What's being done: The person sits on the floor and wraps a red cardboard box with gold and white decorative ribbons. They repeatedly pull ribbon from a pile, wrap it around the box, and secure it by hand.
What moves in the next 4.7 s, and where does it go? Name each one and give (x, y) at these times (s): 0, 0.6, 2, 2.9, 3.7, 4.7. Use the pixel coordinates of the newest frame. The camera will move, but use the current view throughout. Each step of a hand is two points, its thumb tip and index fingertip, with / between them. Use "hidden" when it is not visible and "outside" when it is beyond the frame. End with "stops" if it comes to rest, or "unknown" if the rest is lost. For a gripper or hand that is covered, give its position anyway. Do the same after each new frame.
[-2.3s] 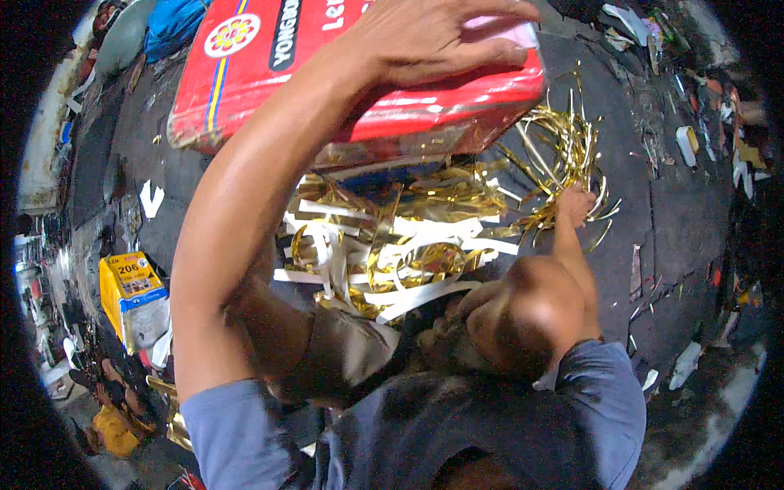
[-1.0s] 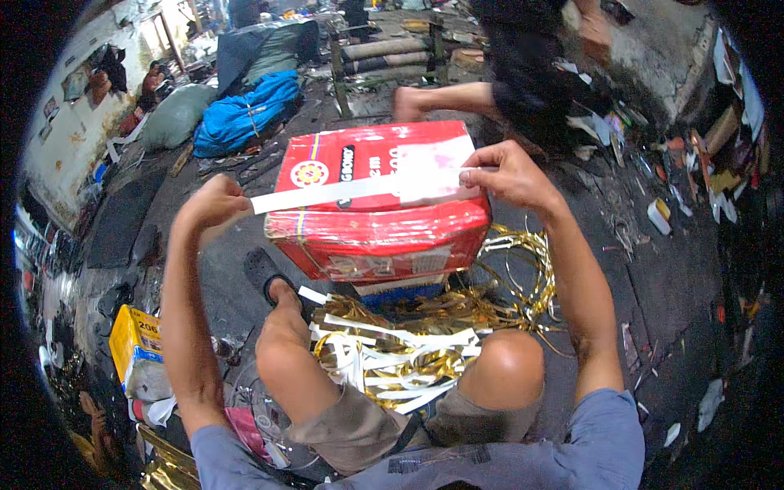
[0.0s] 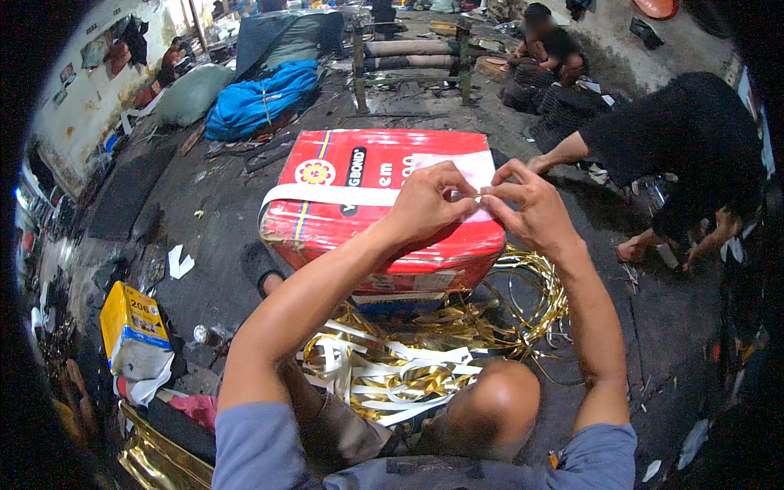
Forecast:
white and gold ribbon strip: (358, 197) (363, 195) (375, 200) (372, 202) (466, 244) (512, 279)
left hand: (473, 204)/(469, 196) (476, 202)/(472, 195) (493, 189)/(489, 191) (485, 190)/(486, 191) (476, 194)/(477, 194) (479, 196)/(491, 188)
right hand: (487, 207)/(487, 195) (491, 203)/(490, 190) (508, 188)/(505, 202) (465, 257)/(463, 262) (466, 297)/(467, 302) (496, 300)/(497, 307)

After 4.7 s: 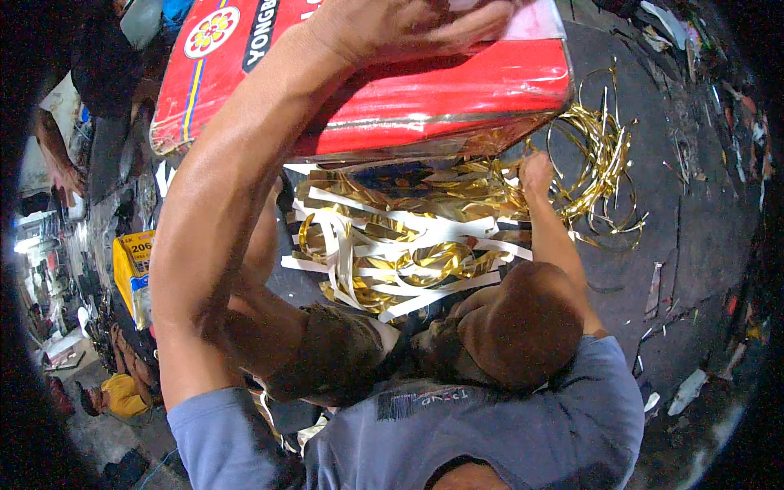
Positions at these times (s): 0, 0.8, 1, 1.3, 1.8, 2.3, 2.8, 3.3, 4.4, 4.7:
white and gold ribbon strip: hidden hidden hidden hidden (443, 136) (322, 47) (277, 38) (265, 39) (226, 46) (251, 40)
left hand: outside (482, 10)/outside (433, 124)/(491, 104) (382, 244)/(413, 216) (385, 205)/(405, 142) (147, 135)/(146, 152) (488, 5)/outside (453, 13)/(454, 9) outside outside
right hand: (527, 152)/(529, 160) (452, 218)/(463, 201) (451, 220)/(460, 205) (448, 224)/(455, 213) (445, 213)/(477, 142) (582, 25)/(573, 32) outside (496, 16)/(510, 9) outside outside/(487, 1)

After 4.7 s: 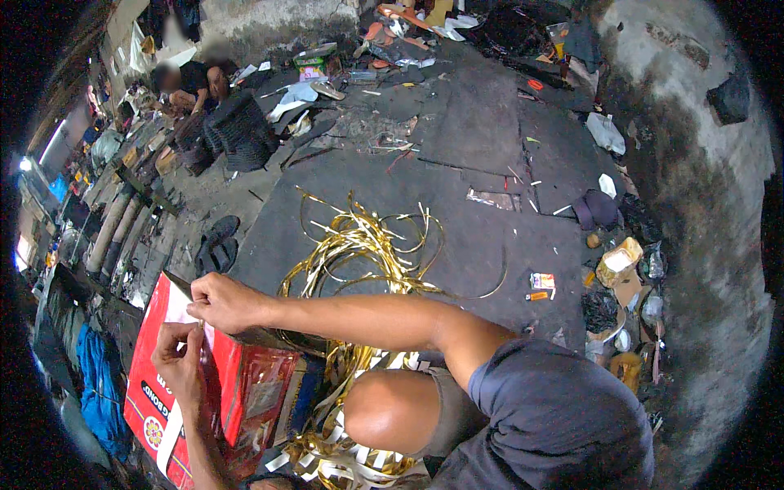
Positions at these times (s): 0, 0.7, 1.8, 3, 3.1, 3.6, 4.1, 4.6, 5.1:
white and gold ribbon strip: (174, 423) (180, 414) (241, 286) (297, 307) (338, 284) hidden hidden hidden hidden
white and gold ribbon strip: hidden hidden hidden hidden hidden hidden (283, 397) (178, 392) (176, 425)
left hand: (196, 329)/(197, 337) (207, 311)/(209, 312) (209, 309)/(210, 307) (209, 336)/(203, 318) (219, 327)/(203, 298) (218, 330)/(199, 297) (278, 413)/(265, 395) (139, 448)/(125, 439) (195, 344)/(187, 334)
right hand: (185, 311)/(208, 311) (187, 276)/(216, 286) (300, 312)/(305, 315) (344, 307)/(353, 304) (355, 296)/(363, 292) (354, 352)/(353, 331) (292, 417)/(297, 404) (194, 337)/(190, 324) (199, 332)/(196, 324)

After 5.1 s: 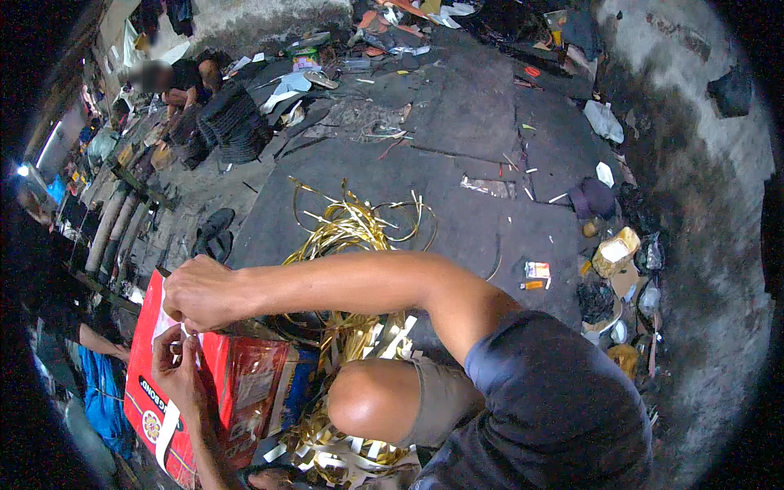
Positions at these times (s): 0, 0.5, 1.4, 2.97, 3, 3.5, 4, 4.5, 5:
white and gold ribbon strip: (172, 416) (171, 411) (175, 404) (187, 404) (187, 406) (270, 308) (284, 311) (326, 296) hidden
left hand: (189, 336)/(180, 326) (191, 338)/(191, 334) (204, 328)/(202, 328) (201, 317)/(200, 313) (201, 317)/(200, 313) (203, 308)/(204, 307) (207, 321)/(204, 306) (201, 323)/(197, 312) (216, 324)/(192, 292)
right hand: (192, 324)/(189, 316) (195, 332)/(202, 319) (203, 313)/(201, 307) (210, 291)/(222, 294) (215, 292)/(228, 296) (329, 317)/(335, 315) (335, 310)/(339, 305) (341, 288)/(348, 284) (360, 276)/(373, 262)

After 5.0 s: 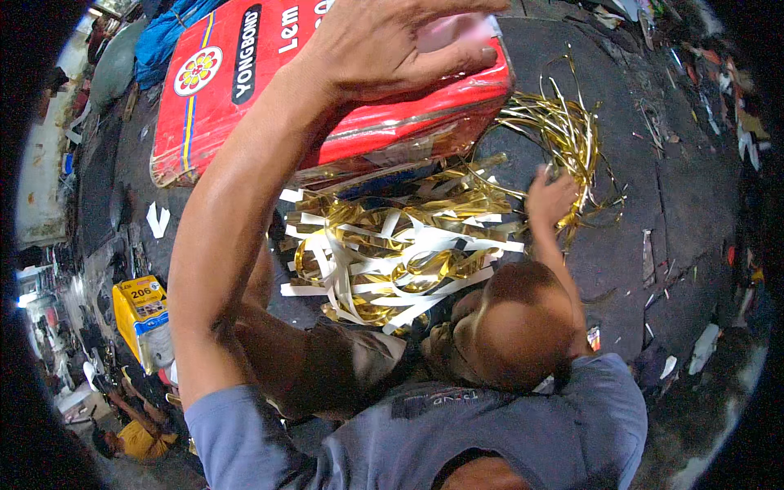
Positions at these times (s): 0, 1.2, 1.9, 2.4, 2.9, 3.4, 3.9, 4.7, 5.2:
white and gold ribbon strip: hidden (242, 70) (273, 61) (273, 58) (280, 58) (285, 65) (300, 58) (296, 70) (468, 91)
left hand: (479, 52)/outside (160, 107)/(151, 96) (434, 25)/(431, 17) (441, 27)/(436, 20) (437, 20)/(425, 21) (464, 12)/(456, 16) (469, 5)/(466, 9) (464, 11)/(464, 11) (471, 15)/(470, 17)
right hand: (536, 172)/(553, 177) (453, 20)/(454, 20) (466, 24)/(471, 14) (474, 28)/(473, 13) (463, 16)/(472, 4) outside/(496, 21) outside (459, 91)/(458, 102) (467, 140)/(470, 145)

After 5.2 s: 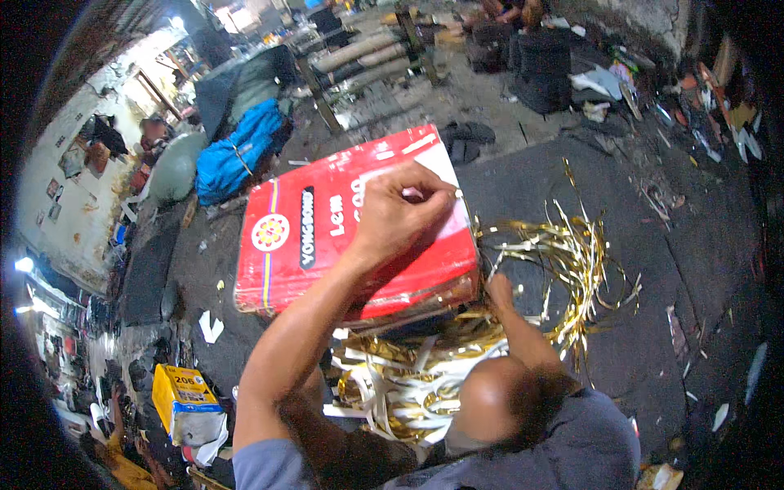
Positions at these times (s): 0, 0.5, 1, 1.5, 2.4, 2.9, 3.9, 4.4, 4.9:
white and gold ribbon strip: (475, 239) (483, 252) (518, 259) hidden hidden hidden hidden hidden hidden
white and gold ribbon strip: hidden hidden hidden hidden (405, 298) (333, 215) (298, 243) (292, 239) (305, 246)
left hand: (450, 195)/(450, 196) (447, 197)/(450, 192) (448, 207)/(456, 187) (452, 217)/(449, 172) (376, 311)/(387, 293) (232, 240)/(221, 221) (401, 205)/(401, 202) (396, 192)/(395, 195) (429, 194)/(424, 194)
right hand: (488, 277)/(491, 280) (502, 283)/(510, 281) (524, 283)/(529, 284) (512, 334)/(506, 320) (410, 339)/(410, 311) (399, 196)/(401, 190) (418, 205)/(425, 195) (412, 181)/(411, 178) (436, 175)/(454, 190)

